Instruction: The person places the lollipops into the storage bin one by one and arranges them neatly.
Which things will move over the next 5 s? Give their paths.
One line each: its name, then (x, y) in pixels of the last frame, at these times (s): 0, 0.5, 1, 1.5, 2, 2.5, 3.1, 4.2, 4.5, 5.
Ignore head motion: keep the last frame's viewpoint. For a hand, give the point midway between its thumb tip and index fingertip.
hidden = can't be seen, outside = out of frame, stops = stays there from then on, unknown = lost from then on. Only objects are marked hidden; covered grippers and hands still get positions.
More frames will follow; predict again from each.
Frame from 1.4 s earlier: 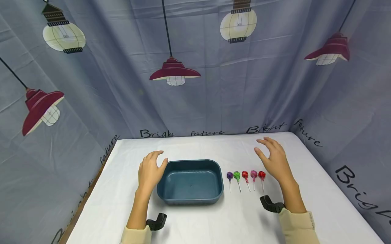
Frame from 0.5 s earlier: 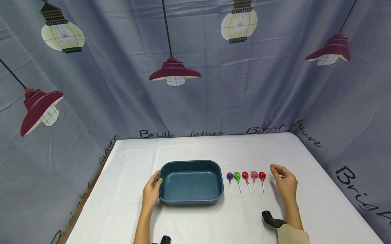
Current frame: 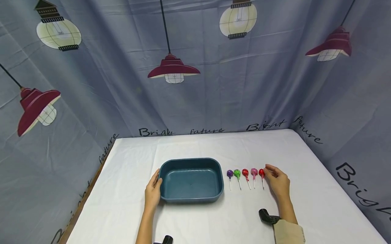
red lollipop: (262, 175) (261, 175) (261, 175) (263, 176) (261, 174) (240, 164) (199, 161) (171, 180) stops
right hand: (271, 167) (267, 170) (266, 171) (268, 173) (266, 170) (245, 160) (204, 157) (175, 177) stops

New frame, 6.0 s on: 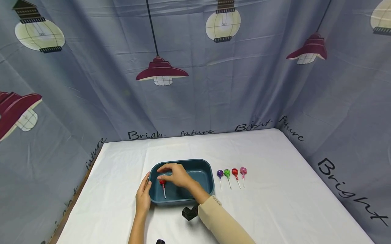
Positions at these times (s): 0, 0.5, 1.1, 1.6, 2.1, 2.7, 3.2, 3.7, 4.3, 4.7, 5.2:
right hand: (162, 175) (188, 156) (230, 151) (250, 156) (251, 163) (249, 166) (248, 167) stops

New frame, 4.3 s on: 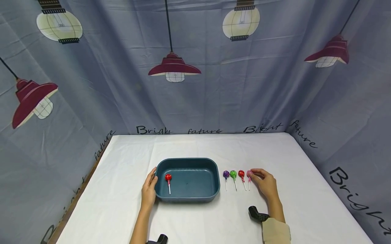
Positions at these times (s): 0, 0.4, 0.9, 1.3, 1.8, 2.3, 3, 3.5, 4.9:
pink lollipop: (249, 176) (249, 176) (250, 176) (251, 175) (250, 172) (247, 165) (237, 161) (228, 160) (192, 168)
right hand: (256, 172) (255, 172) (256, 172) (256, 172) (256, 168) (253, 162) (245, 158) (234, 157) (196, 165)

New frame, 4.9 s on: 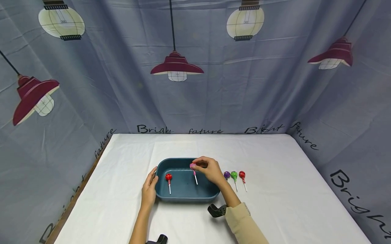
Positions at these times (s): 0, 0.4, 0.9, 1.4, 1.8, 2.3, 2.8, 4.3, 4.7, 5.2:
pink lollipop: (193, 168) (184, 168) (178, 170) (177, 174) (177, 176) stops
right hand: (197, 165) (188, 166) (180, 167) (180, 170) (180, 173) (180, 175) (180, 175) (189, 162) (206, 153) (232, 152)

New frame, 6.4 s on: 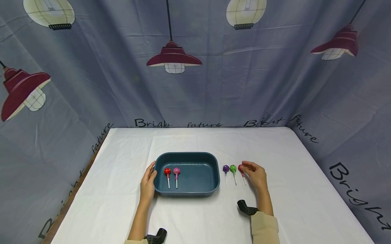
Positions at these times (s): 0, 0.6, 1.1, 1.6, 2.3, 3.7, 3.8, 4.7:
red lollipop: (241, 169) (241, 169) (241, 170) (238, 170) (223, 163) (189, 163) (188, 163) (186, 171)
right hand: (247, 164) (246, 166) (246, 168) (243, 167) (228, 160) (193, 160) (193, 161) (192, 168)

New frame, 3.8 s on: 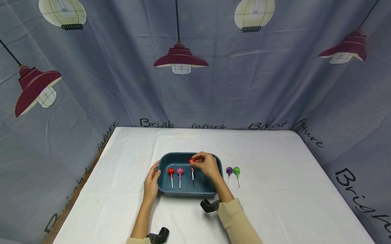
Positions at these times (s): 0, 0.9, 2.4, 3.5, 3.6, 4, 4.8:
red lollipop: (192, 163) (190, 172) stops
right hand: (197, 161) (195, 168) (193, 169) (201, 158) (206, 154) (233, 150) (243, 165)

